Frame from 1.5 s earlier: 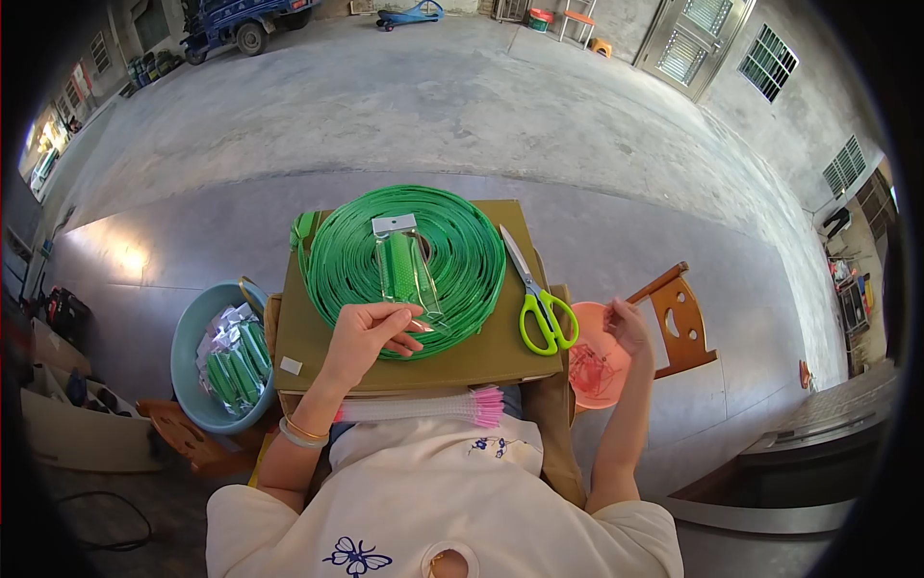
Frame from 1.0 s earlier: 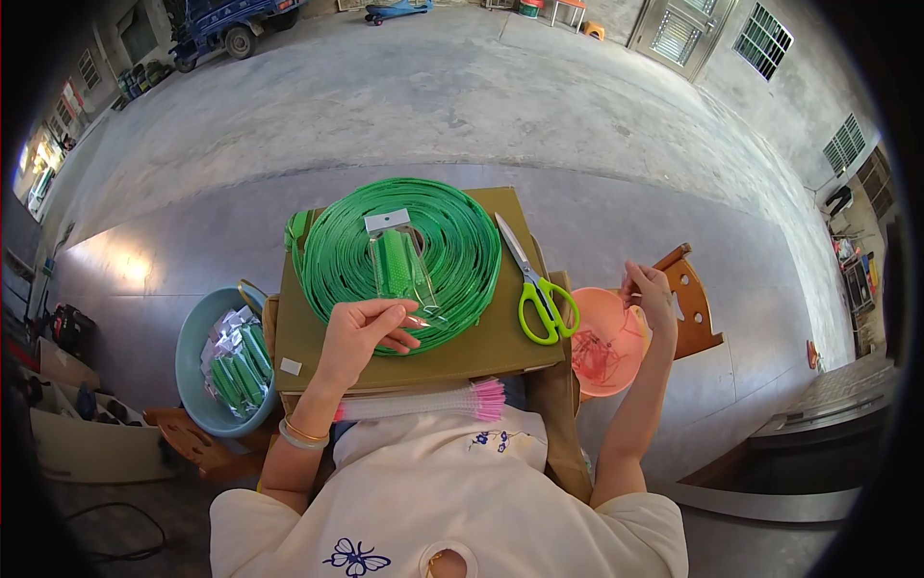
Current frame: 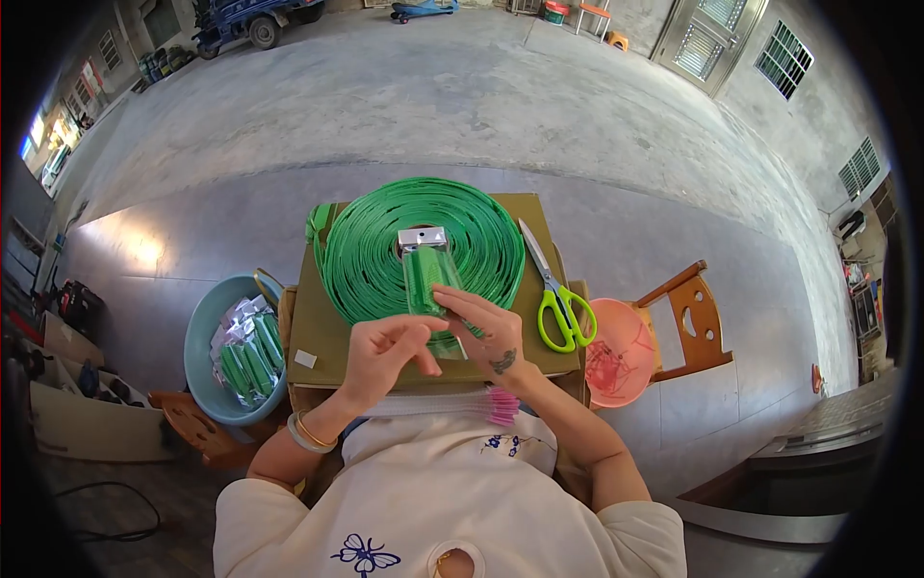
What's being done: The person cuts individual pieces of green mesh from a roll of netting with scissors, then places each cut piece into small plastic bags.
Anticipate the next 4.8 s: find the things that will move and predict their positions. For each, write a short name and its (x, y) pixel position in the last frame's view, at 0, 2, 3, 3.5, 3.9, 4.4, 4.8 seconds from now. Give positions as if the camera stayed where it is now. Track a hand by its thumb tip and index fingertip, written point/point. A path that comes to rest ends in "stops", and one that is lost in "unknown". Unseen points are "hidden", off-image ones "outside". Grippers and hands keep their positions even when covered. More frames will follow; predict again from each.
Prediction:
clear packet filled with green mesh: (430, 283) (421, 298) (368, 274) (238, 361) stops
strip of green dotted mesh: (318, 224) (318, 224) (318, 224) (318, 224) (318, 224) (313, 256) (318, 295)
left hand: (422, 329)/(439, 324) (420, 357)/(415, 364) (400, 335)/(408, 341) (237, 360)/(233, 373) (298, 274)/(309, 227) (320, 324)/(326, 320) (334, 356)/(329, 350)
right hand: (450, 323)/(441, 292) (457, 351)/(465, 353) (461, 327)/(473, 328) (564, 281)/(567, 274) (548, 305)/(555, 292) stops

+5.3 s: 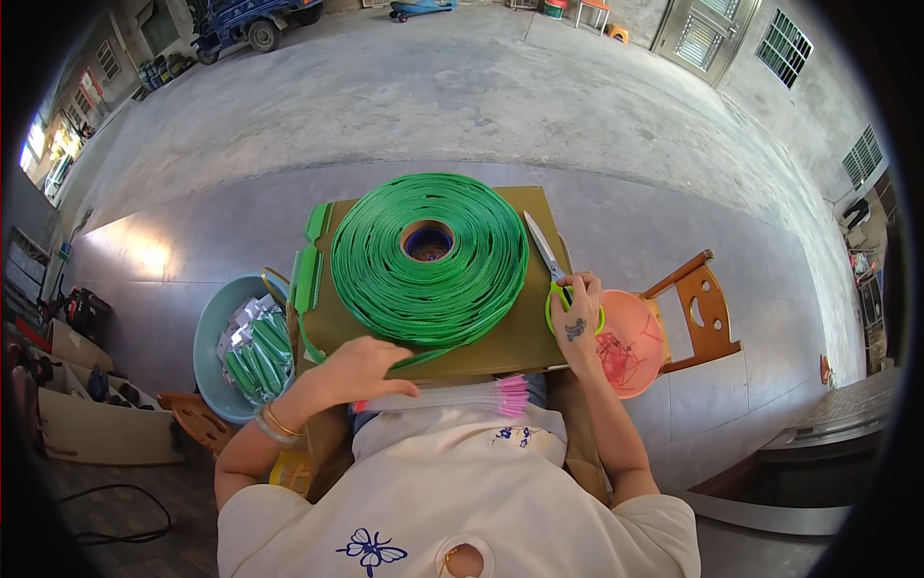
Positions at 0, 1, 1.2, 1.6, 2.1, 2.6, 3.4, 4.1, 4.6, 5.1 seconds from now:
scissors with lime-green handles: (560, 280) (581, 269) (600, 254) (537, 308) (505, 321) (504, 322) (566, 279) (548, 291) stops
strip of green dotted mesh: (305, 301) (291, 330) (295, 323) (328, 316) (317, 307) (316, 308) (255, 272) (379, 153) (492, 157) (460, 229)
left hand: (413, 393)/(404, 357) (437, 383)/(426, 372) (480, 359)/(465, 356) (418, 237)/(420, 244) (435, 247)/(439, 251) (438, 249)/(443, 253) (228, 183)/(239, 186) (422, 1)/(451, 1) (487, 184)/(495, 166) (465, 215)/(479, 201)
right hand: (558, 297)/(566, 282) (581, 289)/(584, 291) (592, 277)/(578, 285) (590, 339)/(532, 360) (521, 349)/(513, 363) (515, 349)/(513, 362) (566, 300)/(579, 293) (495, 204)/(484, 144) (630, 46)/(604, 54) (463, 202)/(428, 209)

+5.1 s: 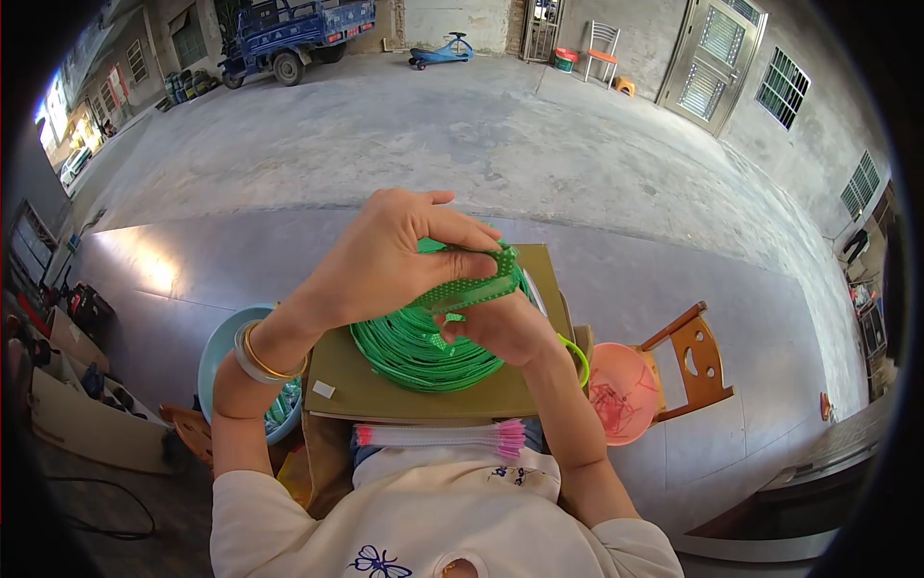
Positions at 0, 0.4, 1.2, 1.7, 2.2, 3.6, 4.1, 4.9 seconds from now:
strip of green dotted mesh: (474, 285) (489, 270) (489, 246) (447, 244) (447, 259) (473, 267) (462, 280) (500, 300)
left hand: (481, 275)/(493, 265) (513, 247)/(514, 224) (399, 279)/(406, 273) (476, 195)/(474, 202) (469, 211)/(466, 204) (500, 242)/(510, 228) (487, 215)/(491, 212) (392, 382)/(408, 368)
right hand: (478, 262)/(447, 266) (448, 274)/(439, 230) (576, 198)/(551, 188) (503, 208)/(426, 197) (423, 246)/(406, 250) (515, 220)/(458, 215) (532, 227)/(425, 243) (585, 221)/(581, 217)

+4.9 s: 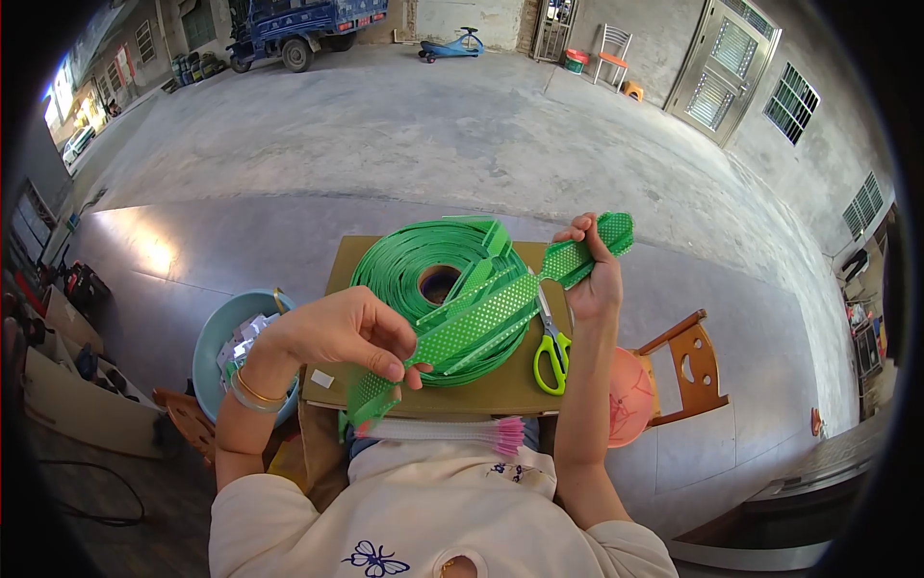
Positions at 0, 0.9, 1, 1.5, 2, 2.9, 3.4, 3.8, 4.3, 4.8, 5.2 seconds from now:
strip of green dotted mesh: (513, 296) (466, 323) (462, 321) (464, 324) (463, 332) (455, 346) (506, 286) (491, 311) (501, 300) (528, 290) (531, 296)
left hand: (401, 375)/(416, 362) (476, 275)/(483, 267) (471, 262)/(474, 257) (461, 268)/(462, 264) (455, 285)/(462, 262) (443, 300)/(469, 268) (428, 293)/(454, 273) (452, 348)/(482, 345) (466, 333)/(470, 328) (482, 334)/(481, 304) (488, 330)/(492, 323)
right hand: (597, 223)/(593, 218) (504, 259)/(441, 274) (515, 261)/(430, 281) (439, 329)/(424, 323) (447, 345)/(426, 344) (458, 317)/(452, 298) (509, 278)/(483, 271) (504, 286)/(468, 275) (522, 282)/(494, 270) (529, 290)/(510, 273) (528, 295)/(512, 278)

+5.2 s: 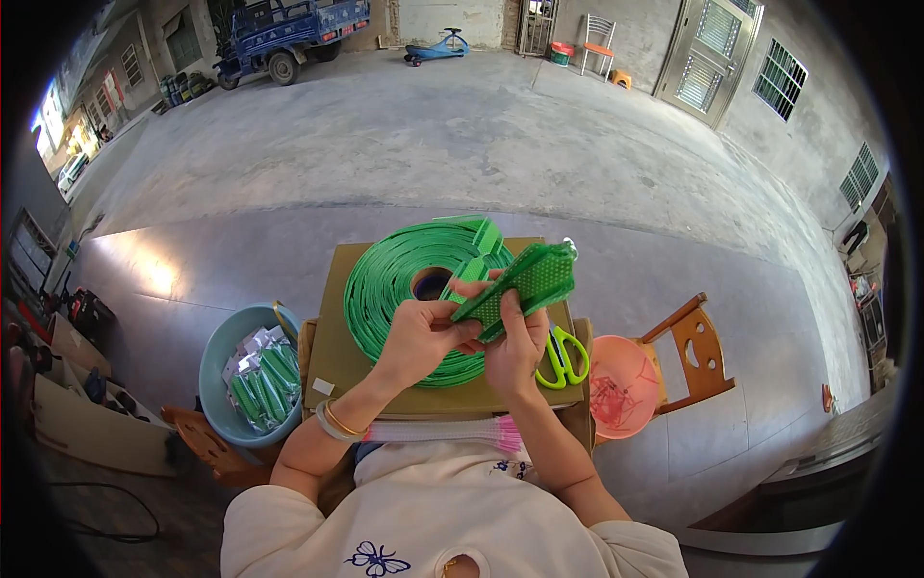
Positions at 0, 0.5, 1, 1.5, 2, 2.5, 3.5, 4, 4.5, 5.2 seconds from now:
strip of green dotted mesh: (517, 290) (450, 323) (502, 287) (501, 289) (481, 314) (513, 282) (449, 318) (441, 325) (429, 310) (427, 301)
clear plastic bag with white header: hidden hidden hidden hidden (429, 274) (474, 273) (405, 264) stops
left hand: (476, 328)/(481, 320) (436, 306)/(436, 274) (448, 371)/(455, 354) (442, 428)/(445, 424) (406, 268)/(415, 260) (424, 325)/(444, 295) (421, 306)/(423, 259) (417, 322)/(452, 308) (405, 311)/(430, 296) (414, 328)/(435, 311)
right hand: (513, 290)/(496, 274) (455, 333)/(452, 348) (495, 293)/(483, 309) (496, 293)/(481, 306) (481, 311)/(463, 317) (514, 276)/(498, 283) (448, 317)/(436, 329) (437, 324)/(430, 341) (437, 331)/(427, 350) (444, 322)/(431, 340)

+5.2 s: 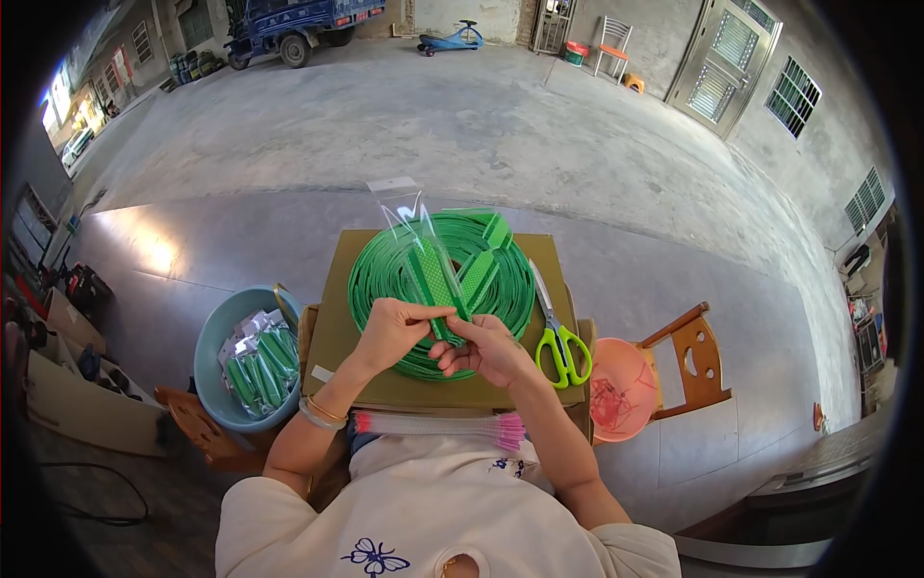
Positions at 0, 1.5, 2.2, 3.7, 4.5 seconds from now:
strip of green dotted mesh: (436, 293) (399, 276) (423, 266) (426, 290) (430, 291)
clear plastic bag with white header: (419, 253) (396, 275) (422, 266) (428, 293) (431, 293)
left hand: (421, 319)/(444, 304) (430, 328)/(415, 276) (416, 274)/(419, 257) (440, 333)/(450, 339) (442, 338)/(451, 342)
right hand: (453, 315)/(439, 333) (419, 323)/(418, 289) (439, 300)/(452, 273) (599, 397)/(602, 401) (637, 365)/(632, 365)

